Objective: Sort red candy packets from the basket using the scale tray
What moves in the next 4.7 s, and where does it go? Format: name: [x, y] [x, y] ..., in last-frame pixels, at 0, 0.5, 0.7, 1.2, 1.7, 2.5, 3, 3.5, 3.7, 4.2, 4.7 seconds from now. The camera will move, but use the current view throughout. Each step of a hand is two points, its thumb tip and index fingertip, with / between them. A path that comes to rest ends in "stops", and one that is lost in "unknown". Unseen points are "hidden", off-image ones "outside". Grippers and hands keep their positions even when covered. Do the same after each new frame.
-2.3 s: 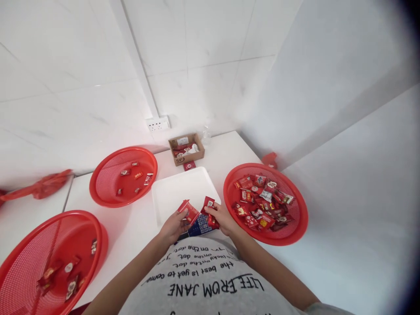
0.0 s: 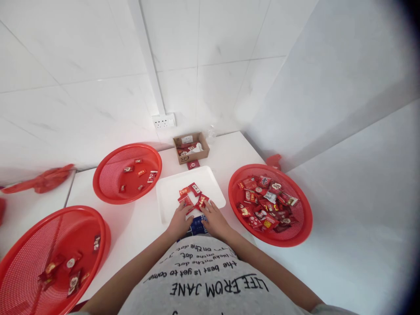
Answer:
red candy packet with gold lettering: hidden hidden hidden hidden hidden hidden hidden hidden [246, 202] [217, 209] [187, 224]
left hand: [192, 217]/[194, 207] [195, 214]/[196, 204] [194, 217]/[194, 207] [197, 226]/[197, 220] [202, 226]/[199, 220] [203, 225]/[200, 219] [205, 221]/[203, 217] [204, 224]/[202, 219] [204, 226]/[201, 220] [203, 222]/[201, 219] [188, 221]/[186, 223]
right hand: [203, 222]/[200, 207] [203, 221]/[198, 205] [210, 212]/[206, 199] [242, 213]/[239, 204] unknown

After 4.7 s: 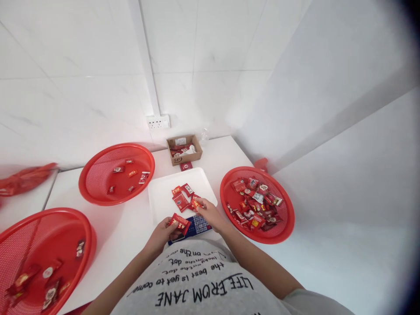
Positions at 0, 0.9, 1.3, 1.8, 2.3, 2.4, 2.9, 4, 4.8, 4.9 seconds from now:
red candy packet with gold lettering: [180, 224] [186, 224] [187, 226] [186, 225] [184, 226] [184, 226] [184, 223] [198, 191] stops
left hand: [181, 220]/[178, 223] [186, 225]/[185, 226] [186, 225]/[189, 225] [185, 227]/[187, 225] [182, 228]/[184, 227] [183, 228]/[184, 227] [185, 225]/[185, 224] [182, 228]/[181, 229] [173, 201]/[173, 194] [174, 197]/[174, 191]
right hand: [195, 207]/[193, 200] [191, 228]/[193, 232] [192, 225]/[196, 230] [198, 200]/[190, 194] [196, 198]/[187, 190] [196, 198]/[188, 190] [190, 221]/[187, 223] [197, 202]/[193, 194] [224, 208]/[223, 200] [226, 210]/[227, 201]

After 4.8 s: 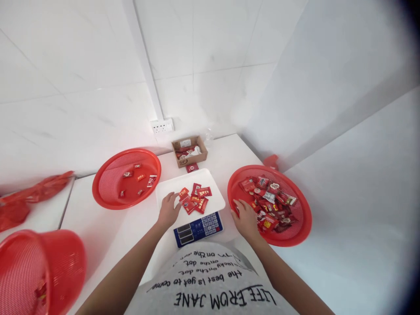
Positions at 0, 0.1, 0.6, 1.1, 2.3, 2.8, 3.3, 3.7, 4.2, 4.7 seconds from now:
dark red candy packet with white label: [196, 189] [196, 189] [196, 189] [196, 189] [198, 186] [189, 186] [189, 187] [195, 193] [198, 200] [195, 200]
wide flat red candy packet: [188, 205] [188, 205] [188, 205] [188, 203] [188, 196] [179, 194] [178, 195] [182, 191] stops
red candy packet with gold lettering: [201, 206] [201, 206] [201, 206] [201, 206] [205, 203] [194, 203] [194, 203] [195, 205] [193, 210] [189, 209]
red candy packet with gold lettering: [204, 192] [204, 192] [204, 192] [204, 192] [205, 191] [197, 192] [196, 193] [190, 196] [183, 200] [175, 204]
left hand: [181, 203]/[180, 196] [181, 199]/[181, 193] [183, 191]/[184, 186] [193, 208]/[190, 207] [207, 205]/[207, 192] [196, 207]/[199, 194] [196, 196]/[190, 186] [195, 207]/[198, 193] [197, 207]/[197, 194] [138, 203]/[137, 196]
right hand: [232, 210]/[231, 201] [235, 212]/[235, 203] [234, 213]/[235, 204] [230, 214]/[231, 205] [242, 205]/[241, 213] stops

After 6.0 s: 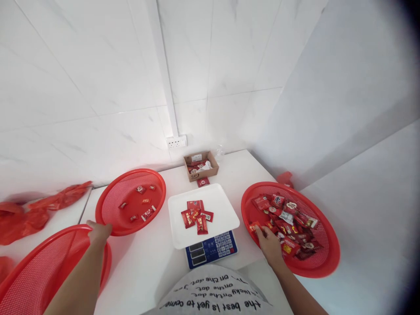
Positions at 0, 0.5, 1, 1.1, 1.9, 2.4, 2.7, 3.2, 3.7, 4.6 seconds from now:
red plastic mesh basket: [131, 202] [120, 229] [97, 285] [73, 272] stops
red plastic mesh basket: [52, 274] [85, 230] [102, 206] [121, 201] [140, 192] stops
small orange-red candy packet: hidden hidden hidden hidden hidden hidden hidden hidden [198, 215] [134, 207]
red candy packet with gold lettering: [188, 219] [188, 219] [188, 219] [188, 219] [188, 219] [189, 218] [171, 206] [142, 187] stops

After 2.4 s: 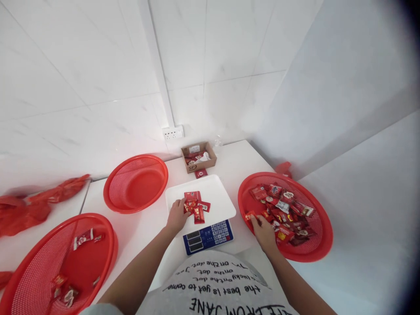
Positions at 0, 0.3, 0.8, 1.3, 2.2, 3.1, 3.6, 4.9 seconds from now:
small orange-red candy packet: hidden hidden hidden [195, 206] [132, 199] stops
red candy packet with gold lettering: [199, 214] [199, 214] [199, 214] [199, 214] [200, 221] [150, 180] [146, 177] [146, 177]
red candy packet with gold lettering: [187, 208] [169, 197] [140, 179] stops
left hand: [189, 211]/[187, 199] [171, 196]/[165, 188] [192, 205]/[191, 203] [195, 209]/[196, 207] [203, 219]/[200, 210] [159, 185]/[151, 181] [196, 200]/[198, 190] [202, 212]/[207, 208]

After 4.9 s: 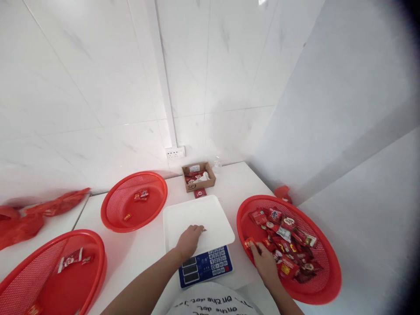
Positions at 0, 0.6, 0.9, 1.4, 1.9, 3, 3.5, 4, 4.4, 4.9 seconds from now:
dark red candy packet with white label: [201, 229] [146, 210] [141, 209] stops
small orange-red candy packet: [249, 242] [248, 242] [235, 241] [191, 230] [187, 224] stops
red candy packet with white dots: hidden hidden hidden hidden hidden hidden [267, 230] [211, 251] [194, 246] [181, 237]
slim red and white candy packet: hidden hidden hidden hidden hidden hidden hidden hidden [200, 263] [189, 245]
dark red and white candy packet: hidden hidden hidden hidden hidden hidden hidden hidden [201, 243] [206, 229]
left hand: [199, 234]/[204, 230] [152, 208]/[149, 204] [200, 239]/[200, 233] [199, 234]/[199, 239] [206, 244]/[204, 245] [224, 256]/[219, 256] [223, 256]/[223, 256] [209, 251]/[210, 248] [195, 252]/[195, 248] [186, 238]/[183, 234]
right hand: [250, 242]/[250, 248] [250, 242]/[250, 249] [238, 240]/[238, 244] [238, 237]/[235, 239] [255, 255]/[249, 249] [255, 243]/[247, 236] [262, 228]/[263, 224] [212, 245]/[211, 236] [202, 246]/[201, 235] [205, 246]/[201, 228]

